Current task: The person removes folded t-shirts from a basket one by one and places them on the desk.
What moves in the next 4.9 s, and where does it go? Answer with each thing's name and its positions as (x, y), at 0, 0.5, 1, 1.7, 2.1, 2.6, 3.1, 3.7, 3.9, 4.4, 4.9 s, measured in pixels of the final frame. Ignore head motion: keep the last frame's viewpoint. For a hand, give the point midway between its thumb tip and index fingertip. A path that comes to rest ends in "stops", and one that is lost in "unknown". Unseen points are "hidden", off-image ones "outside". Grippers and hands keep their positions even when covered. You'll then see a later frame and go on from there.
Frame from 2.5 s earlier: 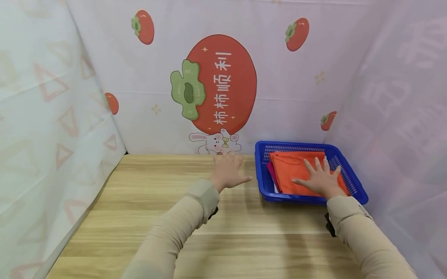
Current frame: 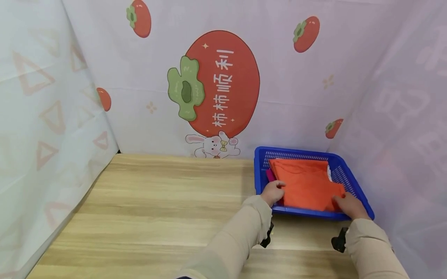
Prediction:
orange folded t-shirt: (306, 184) (308, 185) (305, 186) (302, 189) (302, 189) (302, 191) (292, 182) (263, 175) (251, 174) (223, 172) (206, 177)
left hand: (287, 190) (288, 189) (281, 189) (282, 192) (279, 190) (275, 186) (266, 174) (236, 168) (225, 168) (199, 168) (185, 172)

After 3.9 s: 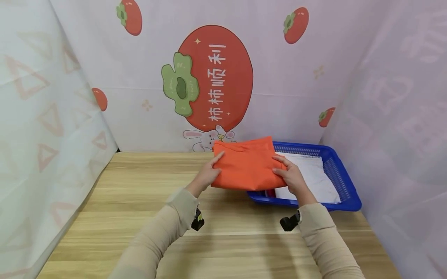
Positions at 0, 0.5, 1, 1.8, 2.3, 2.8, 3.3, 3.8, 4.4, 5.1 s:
orange folded t-shirt: (247, 164) (220, 164) (205, 170) (201, 182) stops
left hand: (222, 161) (197, 162) (184, 167) (176, 183) (176, 185) (178, 182) (181, 174) (198, 170) (218, 172) (244, 177)
right hand: (273, 163) (245, 162) (227, 165) (224, 185) (224, 186) (226, 177) (223, 170) (226, 168) (249, 171) (284, 175)

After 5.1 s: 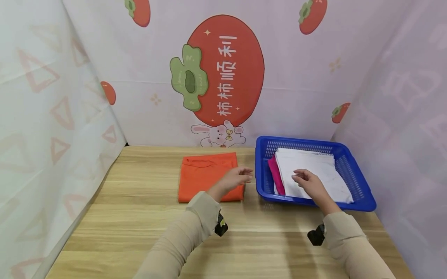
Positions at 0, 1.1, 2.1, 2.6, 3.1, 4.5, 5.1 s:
left hand: (253, 175) (283, 181) (288, 187) (290, 188) (292, 188) (298, 181) (293, 177)
right hand: (295, 174) (341, 184) unknown

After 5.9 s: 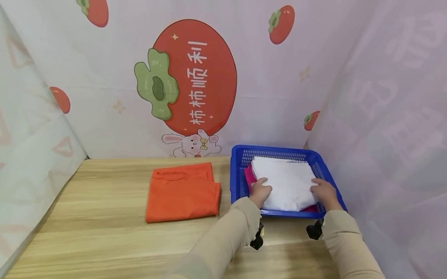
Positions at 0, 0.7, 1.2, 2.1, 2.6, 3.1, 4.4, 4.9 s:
white folded t-shirt: (284, 183) (286, 183) (282, 180) (241, 179) (208, 182) (171, 184) (106, 184) (107, 196)
left hand: (269, 186) (270, 182) (261, 175) (217, 174) (184, 176) (147, 177) (80, 179) (76, 194)
right hand: (315, 186) (312, 182) (310, 177) (269, 175) (236, 179) (199, 180) (132, 183) unknown

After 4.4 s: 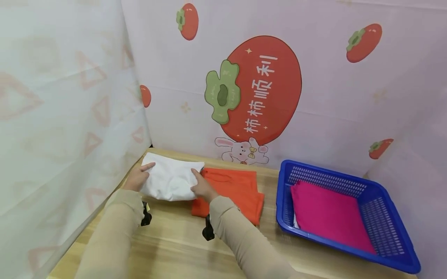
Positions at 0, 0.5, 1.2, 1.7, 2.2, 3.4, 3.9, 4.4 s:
white folded t-shirt: (171, 177) (168, 188) (167, 190) stops
left hand: (148, 169) (143, 182) (145, 182) (146, 178) (173, 173) (242, 183) (269, 192) (292, 201)

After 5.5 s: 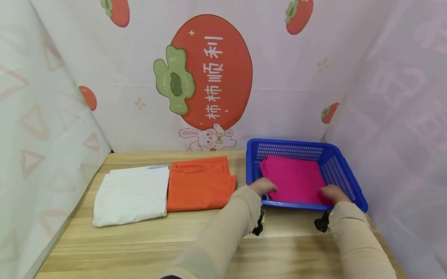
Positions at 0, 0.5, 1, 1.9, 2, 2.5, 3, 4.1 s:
pink folded t-shirt: (294, 180) (295, 181) (294, 180) (293, 180) (293, 180) (294, 178) (297, 178) (269, 189)
left hand: (276, 192) (280, 189) (280, 189) (283, 185) (283, 185) (281, 181) (279, 176) (248, 181)

